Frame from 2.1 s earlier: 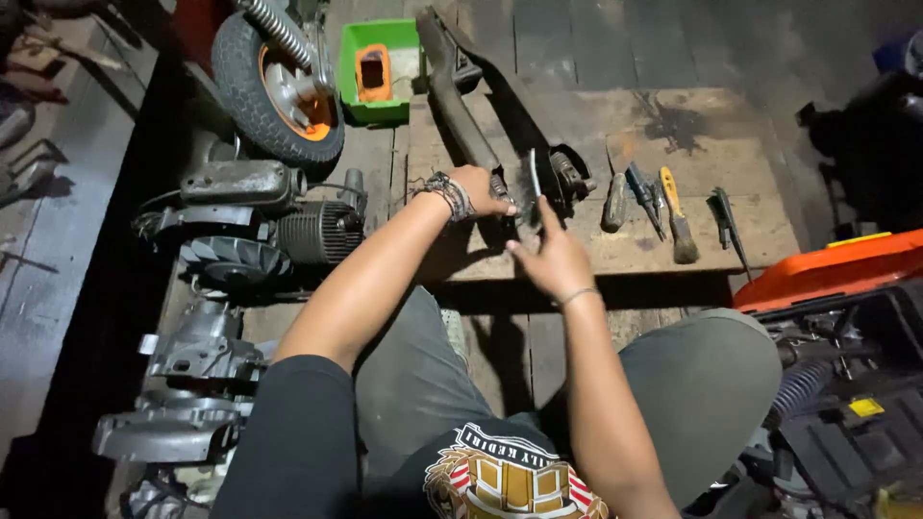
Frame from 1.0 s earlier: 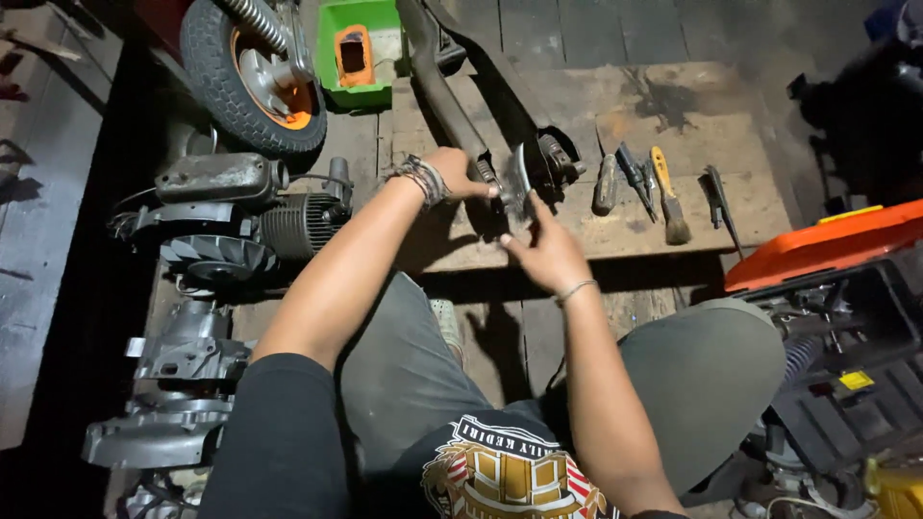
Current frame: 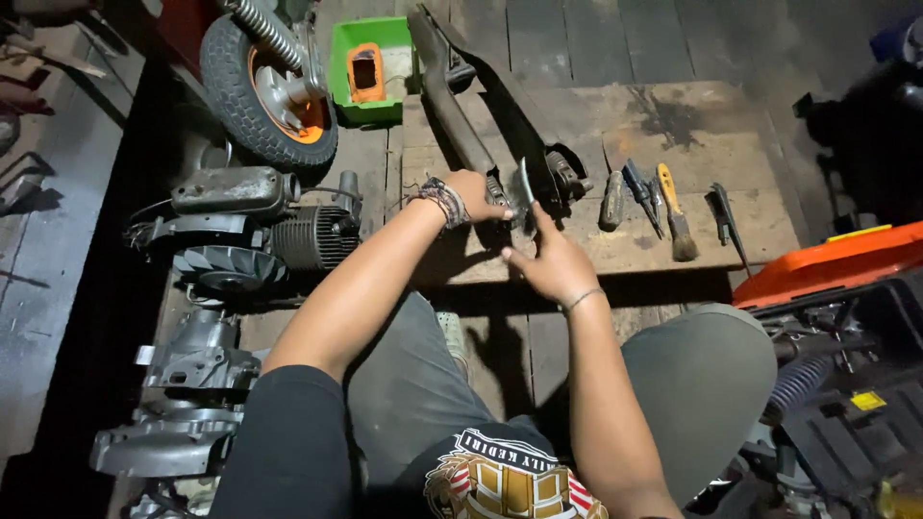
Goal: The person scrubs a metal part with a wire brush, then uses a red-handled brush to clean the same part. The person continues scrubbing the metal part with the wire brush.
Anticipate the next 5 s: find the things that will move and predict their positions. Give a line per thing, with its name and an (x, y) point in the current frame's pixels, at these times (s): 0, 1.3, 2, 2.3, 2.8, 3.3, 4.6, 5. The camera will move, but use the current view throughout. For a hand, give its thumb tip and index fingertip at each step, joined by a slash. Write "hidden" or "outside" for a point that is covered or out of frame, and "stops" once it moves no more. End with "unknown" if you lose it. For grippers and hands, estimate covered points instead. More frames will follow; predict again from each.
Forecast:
red-handled wire brush: (529, 199) (707, 210) (709, 244) (678, 232) (634, 199) (559, 205) (569, 180) (566, 163)
left hand: (514, 221)/(475, 208) (520, 186)/(501, 156) (663, 183)/(647, 138) (644, 188)/(626, 156) (560, 114)/(545, 79) (523, 208)/(513, 165) stops
right hand: (502, 258)/(531, 208) (714, 195)/(693, 214) (690, 251)/(707, 235) (647, 245)/(688, 230) (601, 247)/(637, 218) (546, 263)/(556, 220) (554, 242)/(563, 195) (558, 233)/(568, 185)

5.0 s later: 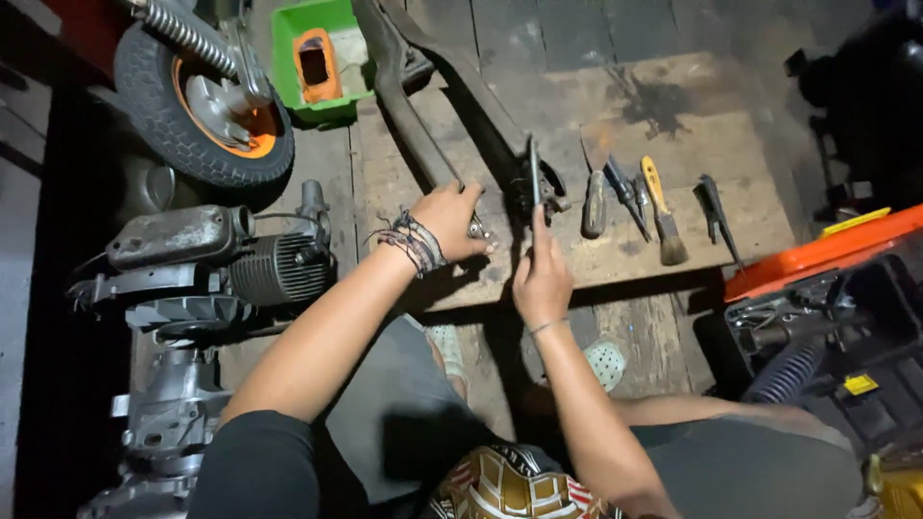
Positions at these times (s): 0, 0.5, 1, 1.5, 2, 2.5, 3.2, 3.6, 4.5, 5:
red-handled wire brush: (537, 185) (529, 183) (535, 198) (536, 218) (539, 219) (540, 213) (542, 185) (543, 192) (545, 231) (539, 217)
left hand: (489, 250)/(475, 201) (491, 249)/(483, 197) (490, 248)/(487, 181) (487, 245)/(486, 178) (489, 249)/(482, 182) (492, 249)/(486, 187) (491, 245)/(487, 181) stops
right hand: (533, 260)/(540, 211) (521, 255)/(527, 209) (522, 266)/(531, 221) (528, 289)/(537, 242) (533, 286)/(539, 243) (532, 277)/(539, 232) (536, 255)/(544, 209) (534, 261)/(541, 217) (538, 298)/(547, 252) (534, 284)/(539, 240)

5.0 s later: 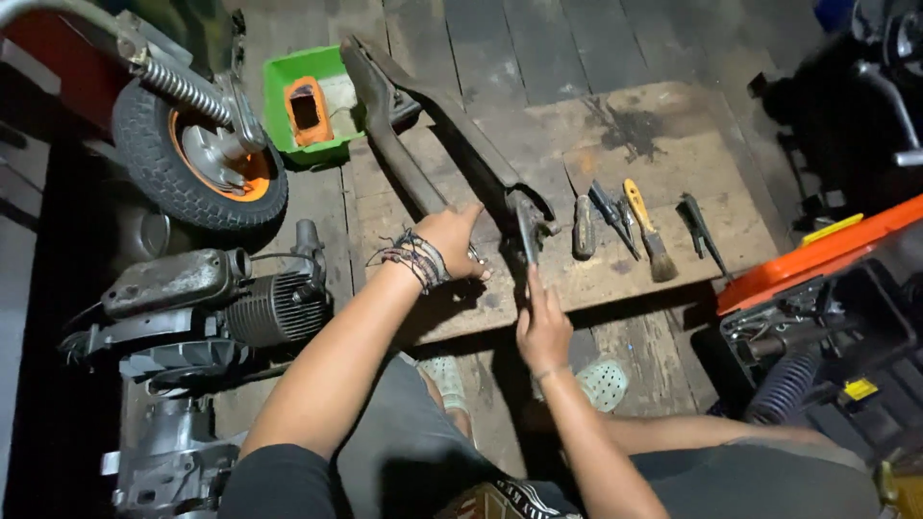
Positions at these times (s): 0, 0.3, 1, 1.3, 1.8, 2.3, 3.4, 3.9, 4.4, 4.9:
red-handled wire brush: (528, 245) (523, 211) (530, 227) (520, 232) (526, 247) (536, 245) (525, 228) (527, 235) (529, 241) (530, 245)
right hand: (528, 311)/(530, 267) (520, 283)/(525, 237) (530, 295)/(531, 251) (518, 300)/(521, 255) (528, 308)/(527, 272) (536, 298)/(535, 264) (527, 291)/(528, 254) (530, 294)/(529, 256) (531, 300)/(532, 262) (534, 303)/(531, 263)

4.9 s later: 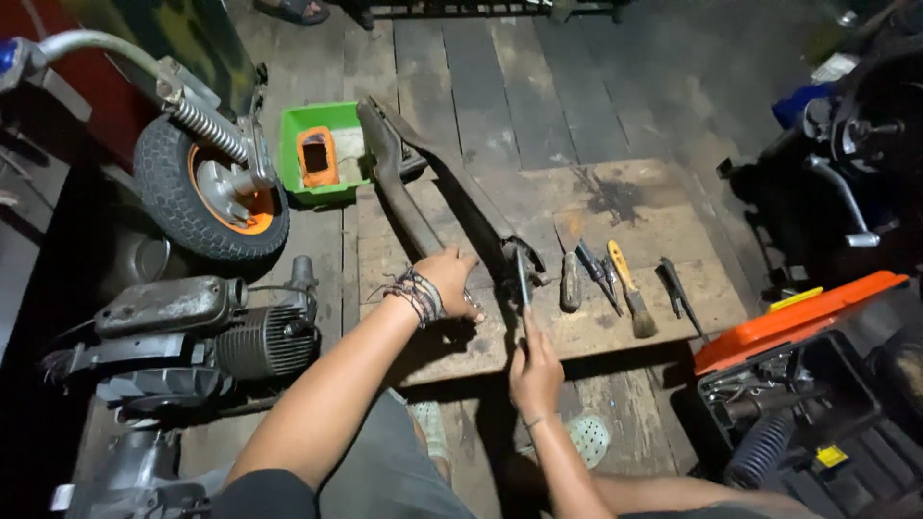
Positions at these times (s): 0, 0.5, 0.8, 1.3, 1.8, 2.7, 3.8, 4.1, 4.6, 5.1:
red-handled wire brush: (524, 291) (527, 292) (527, 249) (527, 254) (515, 265) (532, 309) (528, 297) (524, 253) (521, 264) (526, 257)
right hand: (525, 348)/(524, 308) (524, 348)/(526, 313) (520, 311)/(528, 270) (523, 315)/(528, 277) (513, 325)/(515, 287) (532, 367)/(532, 329) (530, 355)/(531, 316) (524, 313)/(528, 275) (517, 324)/(522, 287) (523, 319)/(529, 283)

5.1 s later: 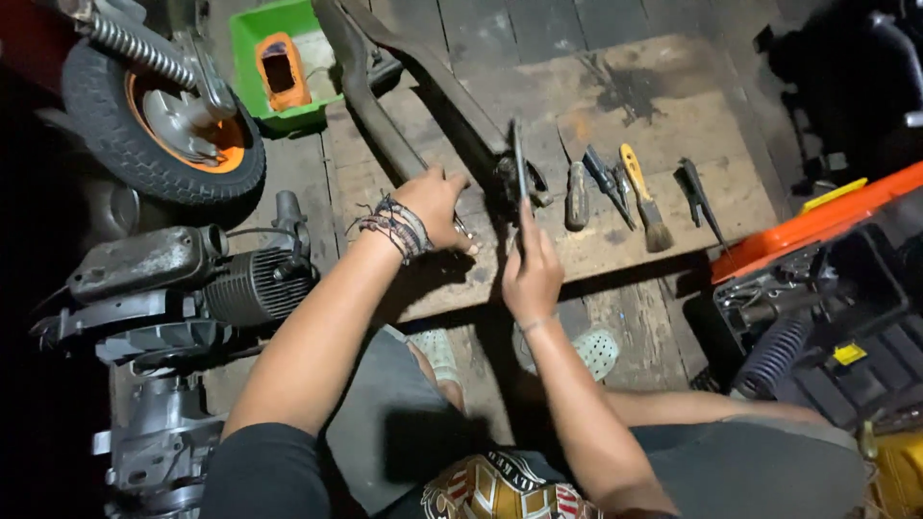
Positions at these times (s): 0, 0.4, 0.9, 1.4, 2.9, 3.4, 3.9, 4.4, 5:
red-handled wire brush: (521, 176) (515, 215) (522, 215) (525, 215) (523, 217) (520, 226) (520, 220) (527, 223) (521, 202)
right hand: (521, 247)/(526, 206) (516, 277)/(518, 238) (527, 280)/(526, 240) (525, 278)/(526, 239) (526, 280)/(527, 241) (523, 285)/(523, 246) (521, 278)/(523, 240) (528, 286)/(530, 250) (520, 267)/(525, 234)

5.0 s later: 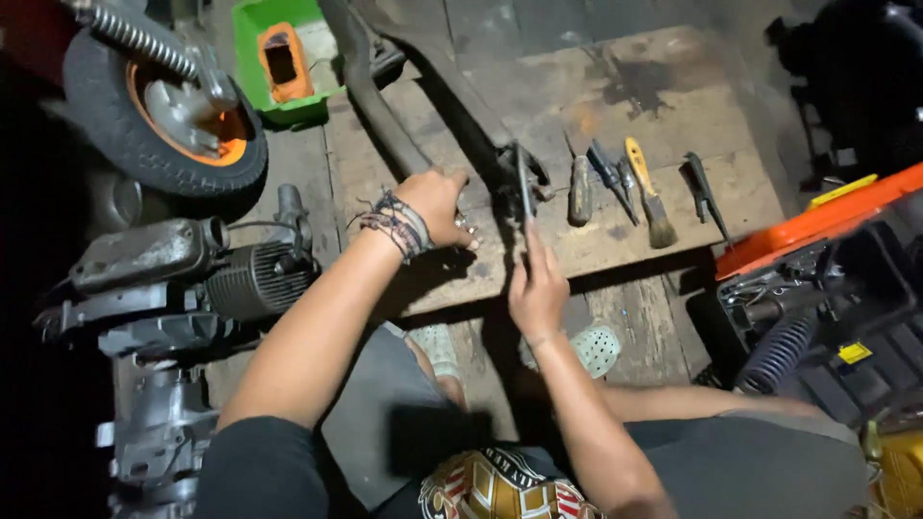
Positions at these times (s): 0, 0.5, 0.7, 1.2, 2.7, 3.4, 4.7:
red-handled wire brush: (525, 196) (520, 182) (530, 181) (529, 184) (526, 204) (524, 201) (535, 227)
right hand: (523, 261)/(528, 228) (521, 252)/(523, 213) (525, 247)/(528, 208) (526, 252)/(529, 211) (531, 265)/(527, 228) (526, 270)/(523, 227) (542, 294)/(538, 250)

